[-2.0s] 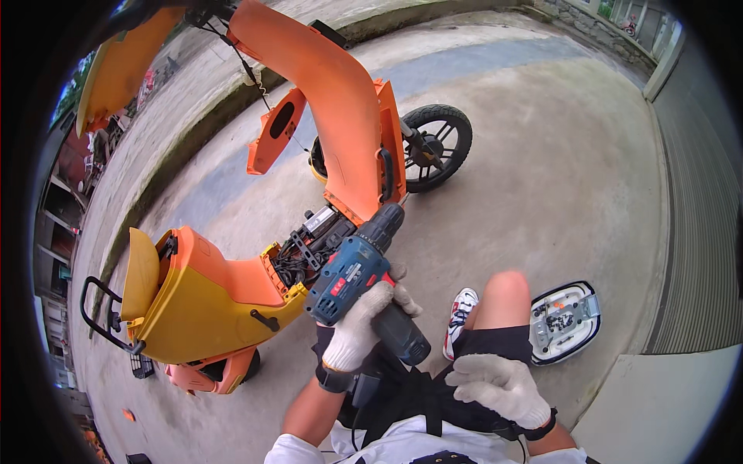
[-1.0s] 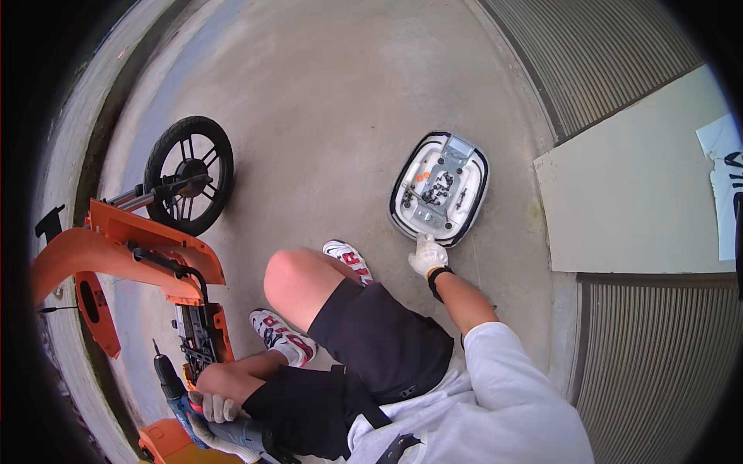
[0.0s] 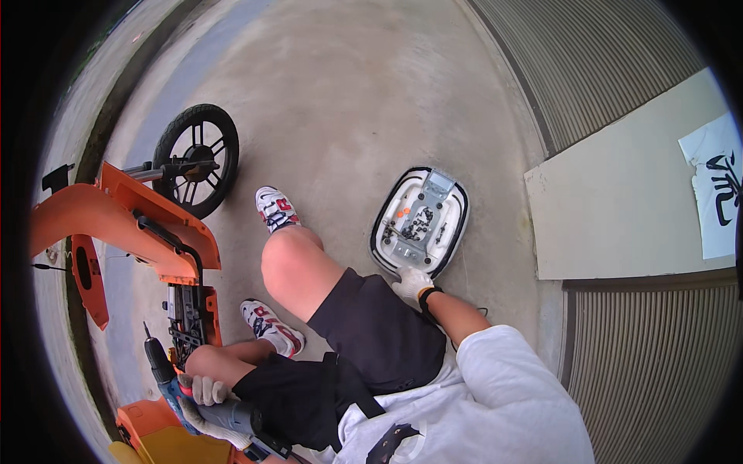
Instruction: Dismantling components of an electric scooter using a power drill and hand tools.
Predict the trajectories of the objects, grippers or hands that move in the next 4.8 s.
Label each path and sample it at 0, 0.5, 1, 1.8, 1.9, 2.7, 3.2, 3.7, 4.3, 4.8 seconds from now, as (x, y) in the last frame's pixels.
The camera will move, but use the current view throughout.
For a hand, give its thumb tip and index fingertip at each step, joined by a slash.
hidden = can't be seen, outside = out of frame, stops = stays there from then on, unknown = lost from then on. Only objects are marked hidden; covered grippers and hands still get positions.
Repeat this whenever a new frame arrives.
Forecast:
blue cordless drill: (180, 397) (177, 400) (178, 390) (177, 396) (178, 395) (178, 395) (185, 395) (256, 415) (247, 450) (235, 400)
small dark screw: hidden hidden hidden hidden hidden hidden (394, 242) (323, 294) (241, 366) hidden
left hand: (183, 401)/(180, 374) (178, 409)/(174, 382) (179, 402)/(176, 376) (179, 406)/(176, 380) (179, 405)/(176, 380) (178, 405)/(177, 380) (185, 405)/(186, 378) (284, 428)/(274, 403) (252, 447)/(253, 424) (256, 408)/(249, 383)
right hand: (398, 284)/(400, 275) (431, 252)/(433, 252) (429, 238)/(434, 235) (427, 246)/(434, 241) (426, 244)/(433, 239) (413, 228)/(413, 228) (400, 238)/(393, 241) (327, 289)/(313, 288) (241, 369)/(233, 367) (271, 364)/(253, 346)

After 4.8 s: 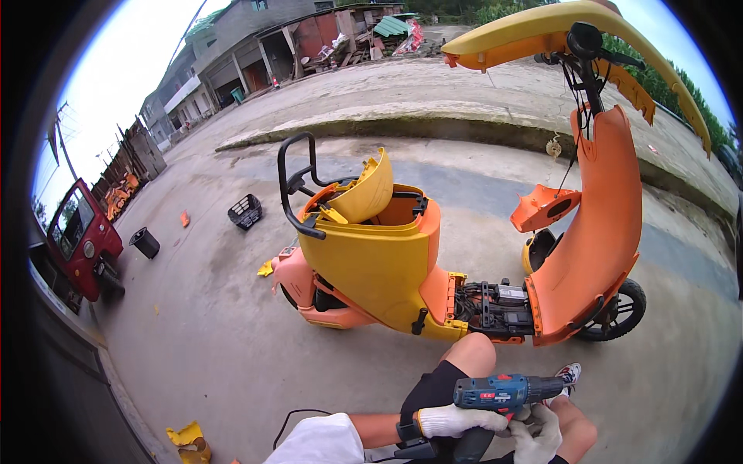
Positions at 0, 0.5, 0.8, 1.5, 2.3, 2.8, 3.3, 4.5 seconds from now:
blue cordless drill: (502, 394) (490, 393) (501, 397) (587, 436) (590, 394) (589, 385) (593, 375) (582, 428)
left hand: (505, 419)/(517, 411) (502, 418)/(515, 406) (506, 436)/(522, 403) (555, 368)/(558, 354) (540, 347)/(543, 351) (548, 347)/(550, 354) (548, 343)/(548, 349) (548, 359)/(562, 355)
right hand: (519, 425)/(534, 410) (507, 437)/(537, 420) (469, 443)/(504, 424) (561, 462)/(542, 452) (571, 408)/(561, 406) (572, 397)/(562, 400) (576, 388)/(568, 390) (560, 437)/(565, 416)

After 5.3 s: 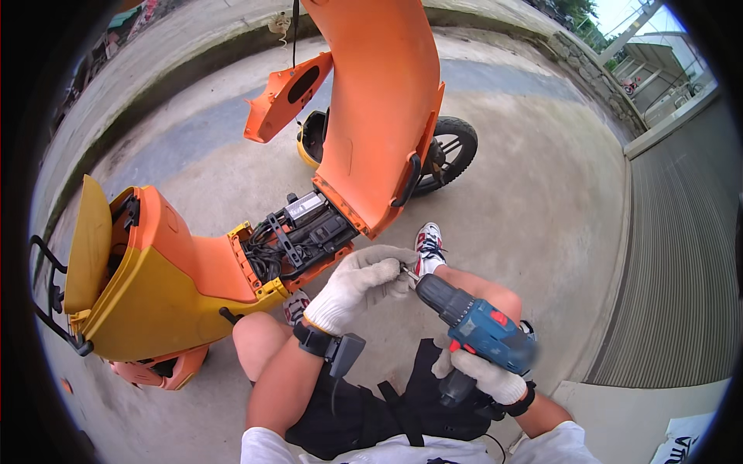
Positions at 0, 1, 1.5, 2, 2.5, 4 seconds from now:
blue cordless drill: (482, 331) (470, 293) (448, 259) (428, 235) (418, 229) (409, 207)
small dark screw: (404, 268) hidden hidden (369, 220) (362, 222) (359, 216)
left hand: (394, 260)/(410, 257) (371, 238)/(372, 239) (377, 235)/(386, 238) (379, 234)/(390, 239) (384, 234)/(394, 239) (388, 228)/(398, 233)
right hand: (461, 356)/(461, 306) (448, 315)/(434, 304) (429, 285)/(422, 274) (413, 258)/(412, 259) (404, 251)/(405, 252) (399, 229)/(403, 235)

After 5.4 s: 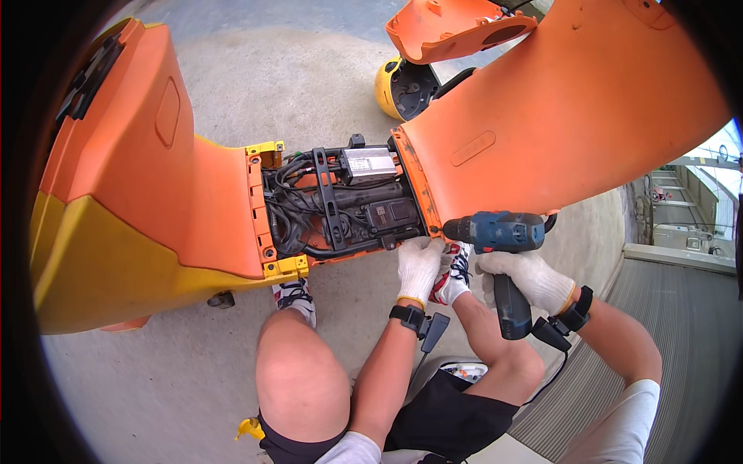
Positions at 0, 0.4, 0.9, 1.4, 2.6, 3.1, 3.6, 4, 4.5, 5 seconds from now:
blue cordless drill: (502, 235) (501, 225) (499, 221) (497, 221) (495, 224) (491, 227) (484, 232) (552, 289) (537, 400) (460, 370)
left hand: (439, 242)/(441, 248) (443, 242)/(444, 248) (441, 240)/(446, 248) (441, 240)/(446, 248) (443, 239)/(446, 249) (442, 239)/(446, 248) (438, 236)/(440, 248) (432, 232)/(433, 247) (516, 434)/(524, 377) (452, 421)/(462, 370)
right hand: (487, 260)/(483, 270) (483, 251)/(478, 264) (480, 250)/(477, 262) (479, 248)/(476, 259) (476, 253)/(472, 263) (473, 259)/(470, 269) (470, 268)/(468, 269) (528, 324)/(515, 306) (498, 412)/(505, 393) (461, 438)/(462, 394)

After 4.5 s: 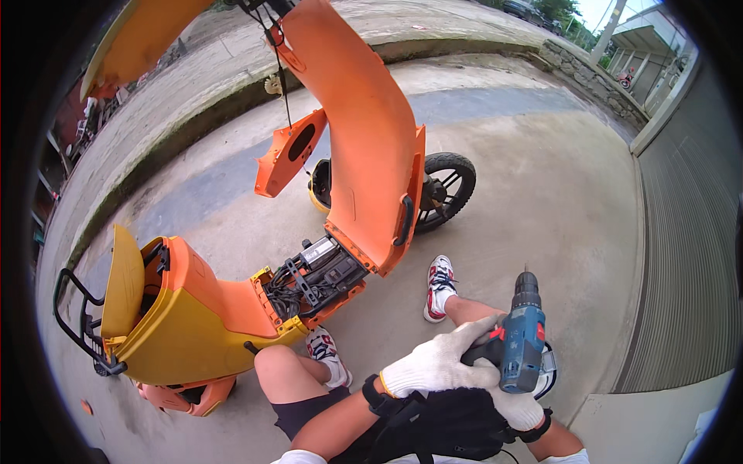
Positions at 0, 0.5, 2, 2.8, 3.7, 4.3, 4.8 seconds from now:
blue cordless drill: (522, 339) (401, 340) (366, 321) (371, 336) (393, 320) (376, 313) (372, 305)
left hand: (490, 379)/(487, 324) (425, 390)/(429, 347) (372, 350)/(372, 344) (384, 362)/(383, 349) (404, 348)/(403, 335) (398, 337)/(396, 324) (396, 326)/(394, 317)
right hand: (474, 367)/(478, 348) (425, 399)/(424, 363) (513, 388)/(515, 386) (517, 374)/(514, 366) (514, 377)/(505, 369) (516, 357)/(508, 351) (471, 371)/(452, 342)

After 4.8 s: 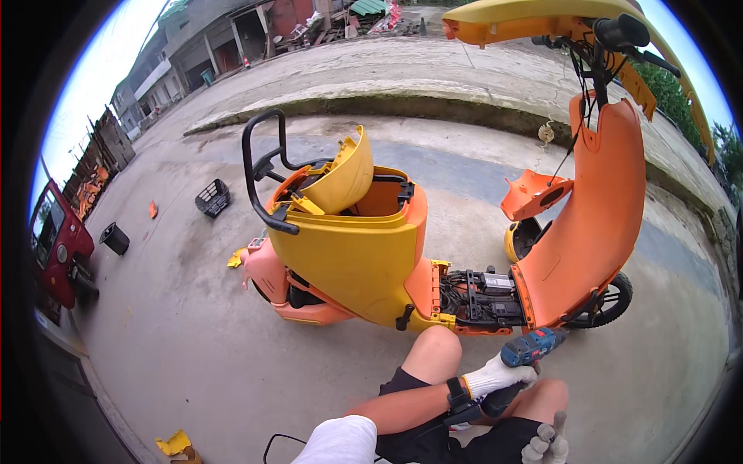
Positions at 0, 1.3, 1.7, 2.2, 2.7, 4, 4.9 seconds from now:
blue cordless drill: (529, 348) (518, 362) (515, 371) (466, 351) (454, 372) (470, 369) (485, 387)
small dark screw: hidden hidden (581, 366) (528, 287) (534, 329) (551, 325) (554, 335)
left hand: (535, 374)/(536, 367) (519, 385)/(526, 375) (524, 393)/(522, 386) (483, 367)/(481, 352) (467, 393)/(473, 383) (483, 389)/(482, 389) (487, 395)/(494, 375)
right hand: (555, 441)/(559, 412) (580, 431)/(577, 424) (589, 368)/(591, 355) (538, 285)/(532, 270) (535, 328)/(532, 312) (559, 327)/(554, 316) (565, 336)/(561, 321)

